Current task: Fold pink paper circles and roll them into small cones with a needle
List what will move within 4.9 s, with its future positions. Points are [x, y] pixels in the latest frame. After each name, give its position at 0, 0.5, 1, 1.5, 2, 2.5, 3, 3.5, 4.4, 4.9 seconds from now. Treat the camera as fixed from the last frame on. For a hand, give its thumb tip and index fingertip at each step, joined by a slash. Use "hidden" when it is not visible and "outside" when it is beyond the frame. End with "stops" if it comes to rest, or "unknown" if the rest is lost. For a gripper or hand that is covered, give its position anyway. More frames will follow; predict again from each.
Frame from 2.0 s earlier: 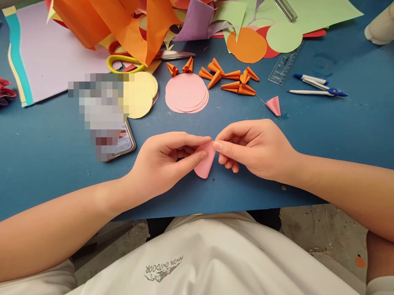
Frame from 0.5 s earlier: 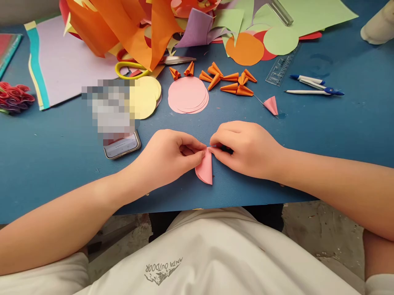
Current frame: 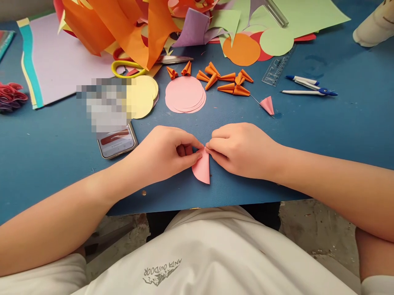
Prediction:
pink paper circle: [202, 166] [203, 165] [206, 155] [199, 149] [200, 151] [202, 153] [205, 141] [203, 136] [197, 150] [196, 148]
left hand: [202, 154]/[202, 155] [202, 155]/[201, 154] [198, 150]/[201, 146] [199, 152]/[203, 145] [200, 160]/[203, 132] [206, 154]/[197, 115] [210, 153]/[206, 145] [208, 150]/[204, 140] [210, 161]/[198, 136] [210, 156]/[200, 144]
right hand: [212, 150]/[215, 155] [210, 181]/[217, 160] [213, 167]/[215, 159] [217, 149]/[212, 155] [219, 150]/[219, 152] [205, 155]/[209, 143] [205, 140]/[213, 138] [208, 137]/[209, 135] [216, 150]/[200, 153] [205, 160]/[207, 145]

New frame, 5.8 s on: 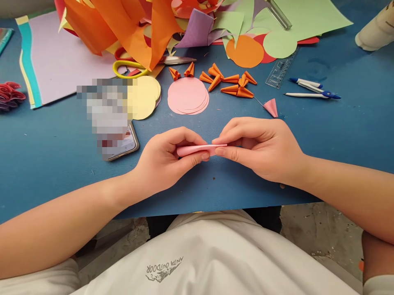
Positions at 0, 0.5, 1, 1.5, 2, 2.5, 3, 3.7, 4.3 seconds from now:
pink paper circle: [201, 150] [202, 149] [201, 149] [200, 156] [201, 156] [200, 156] [200, 157] [212, 148] [210, 142]
left hand: [212, 156]/[205, 151] [210, 153]/[203, 151] [206, 154]/[204, 150] [208, 160]/[209, 157] [209, 164]/[212, 158] [211, 164]/[215, 156] [210, 163]/[213, 144] [210, 160]/[204, 126] [218, 152]/[201, 140]
right hand: [216, 152]/[214, 151] [215, 154]/[217, 152] [216, 151]/[218, 152] [213, 156]/[213, 155] [210, 163]/[214, 151] [211, 165]/[215, 151] [215, 157]/[216, 155] [214, 153]/[219, 149] [210, 150]/[222, 146]

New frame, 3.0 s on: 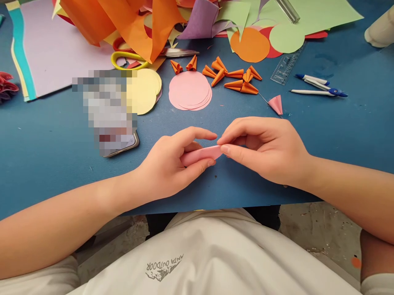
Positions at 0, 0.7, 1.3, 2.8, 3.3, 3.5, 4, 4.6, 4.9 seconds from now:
pink paper circle: [203, 154] [215, 144] [214, 138] [213, 144] [212, 141] [212, 143] [214, 147] [208, 143] [206, 143]
left hand: [213, 161]/[216, 141] [212, 157]/[206, 122] [222, 149]/[203, 136] [221, 162]/[214, 134] [221, 159]/[211, 129] [219, 160]/[211, 129] [215, 151]/[206, 127] [204, 146]/[200, 138] [201, 148]/[191, 142]
right hand: [218, 154]/[219, 152] [218, 150]/[223, 146] [214, 147]/[226, 143] [214, 172]/[232, 176] [216, 171]/[231, 174] [216, 168]/[227, 170] [214, 157]/[224, 162] [217, 150]/[217, 154] [216, 151]/[214, 150]

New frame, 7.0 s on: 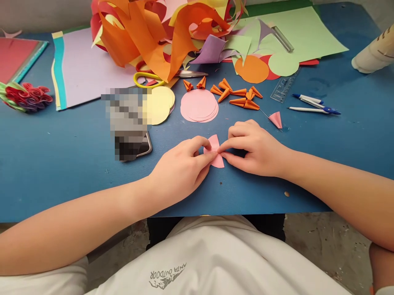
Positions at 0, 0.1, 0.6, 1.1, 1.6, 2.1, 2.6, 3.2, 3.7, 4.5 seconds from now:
pink paper circle: [214, 152] [215, 151] [215, 152] [215, 155] [216, 160] [212, 153] [202, 141] [211, 130] [211, 143] [207, 145]
left hand: [210, 162]/[216, 156] [210, 162]/[215, 158] [209, 161]/[213, 159] [206, 156]/[210, 145] [213, 166]/[215, 145] [216, 155]/[213, 139] [203, 136]/[203, 125] [206, 145]/[205, 124] [206, 149]/[204, 131] [205, 153]/[204, 139]
right hand: [223, 152]/[217, 153] [222, 148]/[215, 148] [216, 154]/[212, 136] [222, 144]/[222, 145] [228, 148]/[229, 156] [228, 144]/[228, 149] [216, 142]/[206, 134] [217, 126]/[219, 122] [216, 136]/[215, 125] [213, 159]/[208, 131]

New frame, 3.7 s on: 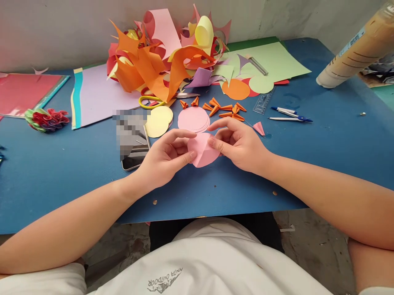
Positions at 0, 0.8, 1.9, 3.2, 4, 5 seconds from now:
pink paper circle: [204, 150] [199, 151] [203, 171] [205, 166] [209, 167] [207, 157]
left hand: [200, 155]/[197, 140] [198, 157]/[196, 146] [205, 167]/[204, 167] [198, 168]/[204, 168] [208, 164]/[204, 161] [202, 166]/[207, 158]
right hand: [207, 144]/[206, 135] [206, 163]/[200, 140] [207, 167]/[207, 169] [206, 164]/[212, 167] [202, 163]/[215, 172] [211, 159]/[213, 165]

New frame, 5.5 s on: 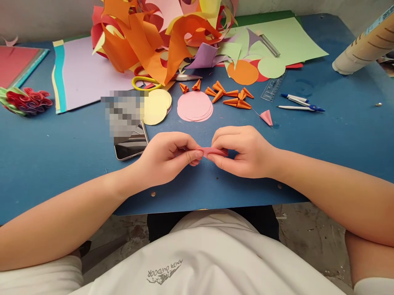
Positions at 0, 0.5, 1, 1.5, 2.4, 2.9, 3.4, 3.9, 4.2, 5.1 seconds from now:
pink paper circle: [209, 152] [206, 151] [203, 151] [205, 144] [205, 151] [204, 148] [205, 154] [203, 158] [203, 156] [208, 153]
left hand: [204, 154]/[199, 162] [203, 161]/[203, 164] [200, 158]/[202, 161] [203, 152]/[193, 148] [205, 164]/[194, 157] [200, 158]/[201, 147] [200, 160]/[195, 145] [205, 164]/[203, 149] [206, 162]/[206, 160] [206, 160]/[208, 161]
right hand: [210, 156]/[226, 161] [206, 157]/[220, 163] [213, 155]/[224, 162] [210, 151]/[229, 159] [206, 161]/[216, 167] [208, 156]/[217, 150] [210, 156]/[212, 161] [212, 159]/[214, 168] [213, 158]/[215, 167] [211, 159]/[228, 165]

